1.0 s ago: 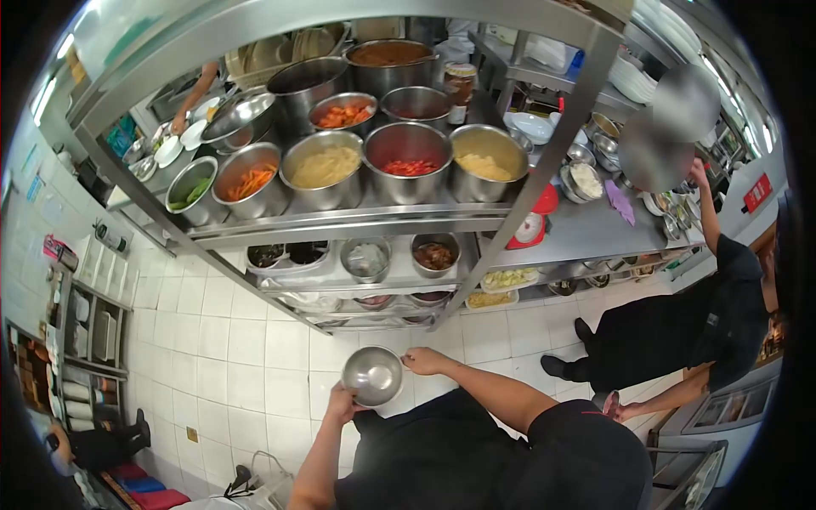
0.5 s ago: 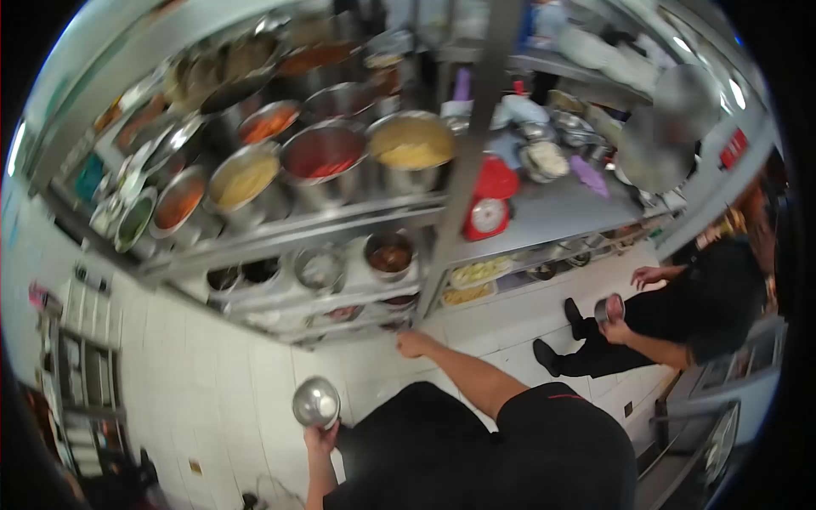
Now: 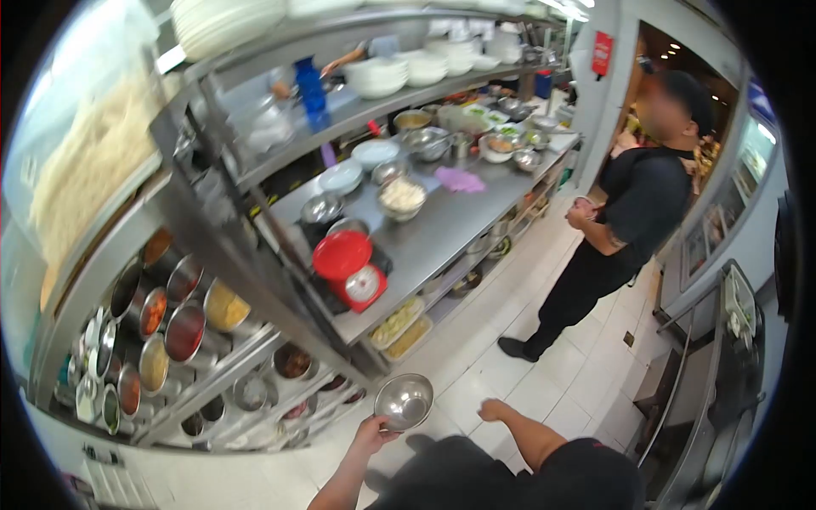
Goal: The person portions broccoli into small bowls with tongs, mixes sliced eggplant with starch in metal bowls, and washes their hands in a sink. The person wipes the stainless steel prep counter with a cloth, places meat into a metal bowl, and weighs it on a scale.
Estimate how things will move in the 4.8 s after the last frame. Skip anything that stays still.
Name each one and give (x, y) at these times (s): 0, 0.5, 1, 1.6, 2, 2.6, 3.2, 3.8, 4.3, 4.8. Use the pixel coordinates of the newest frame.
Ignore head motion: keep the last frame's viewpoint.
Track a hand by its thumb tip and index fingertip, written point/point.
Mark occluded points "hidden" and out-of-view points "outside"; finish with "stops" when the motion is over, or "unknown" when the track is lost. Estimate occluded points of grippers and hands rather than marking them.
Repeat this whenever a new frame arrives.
small stainless steel bowl: (404, 402) (470, 347) (483, 359) (516, 286) (541, 293) (564, 282) (514, 282) (375, 400) (365, 425) (304, 468)
left hand: (386, 416)/(390, 412) (457, 364)/(455, 358) (462, 366)/(462, 360) (487, 122)/(486, 105) (445, 40)/(455, 27) (445, 33)/(454, 23) (488, 214)/(479, 210) (371, 410)/(367, 405) (362, 442)/(356, 427) (303, 478)/(304, 472)
right hand: (474, 409)/(483, 410) (520, 432)/(522, 441) (524, 362)/(514, 375) (529, 288)/(526, 284) (553, 293)/(550, 290) (574, 278)/(570, 277) (524, 275)/(521, 276) (463, 349)/(460, 350) (429, 405)/(432, 405) (361, 446)/(365, 442)

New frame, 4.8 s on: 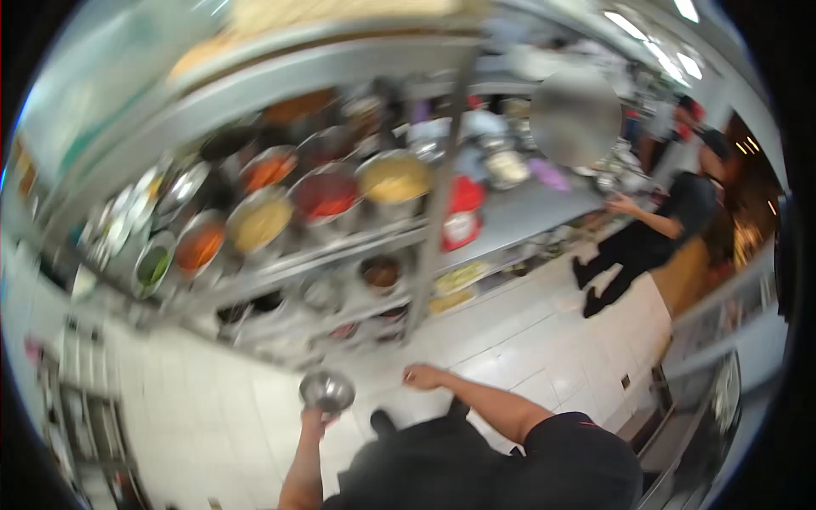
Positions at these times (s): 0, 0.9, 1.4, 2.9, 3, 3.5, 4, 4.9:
small stainless steel bowl: (326, 391) (375, 349) (376, 345) (452, 190) (453, 189) (463, 197) (403, 365) (349, 365)
portion of raw red meat: hidden hidden (376, 347) (458, 201) (458, 200) (462, 217) (405, 369) (349, 367)
left hand: (323, 402)/(324, 396) (372, 363)/(369, 359) (376, 362)/(372, 355) (448, 197)/(440, 203) (450, 192)/(440, 200) (449, 217)/(442, 210) (398, 383)/(387, 376) (349, 381)/(338, 375)
right hand: (401, 382)/(403, 379) (385, 311)/(386, 307) (382, 350)/(370, 345) (463, 188)/(451, 183) (462, 188)/(450, 182) (464, 212)/(457, 211) (383, 321)/(376, 317) (318, 347)/(318, 345)

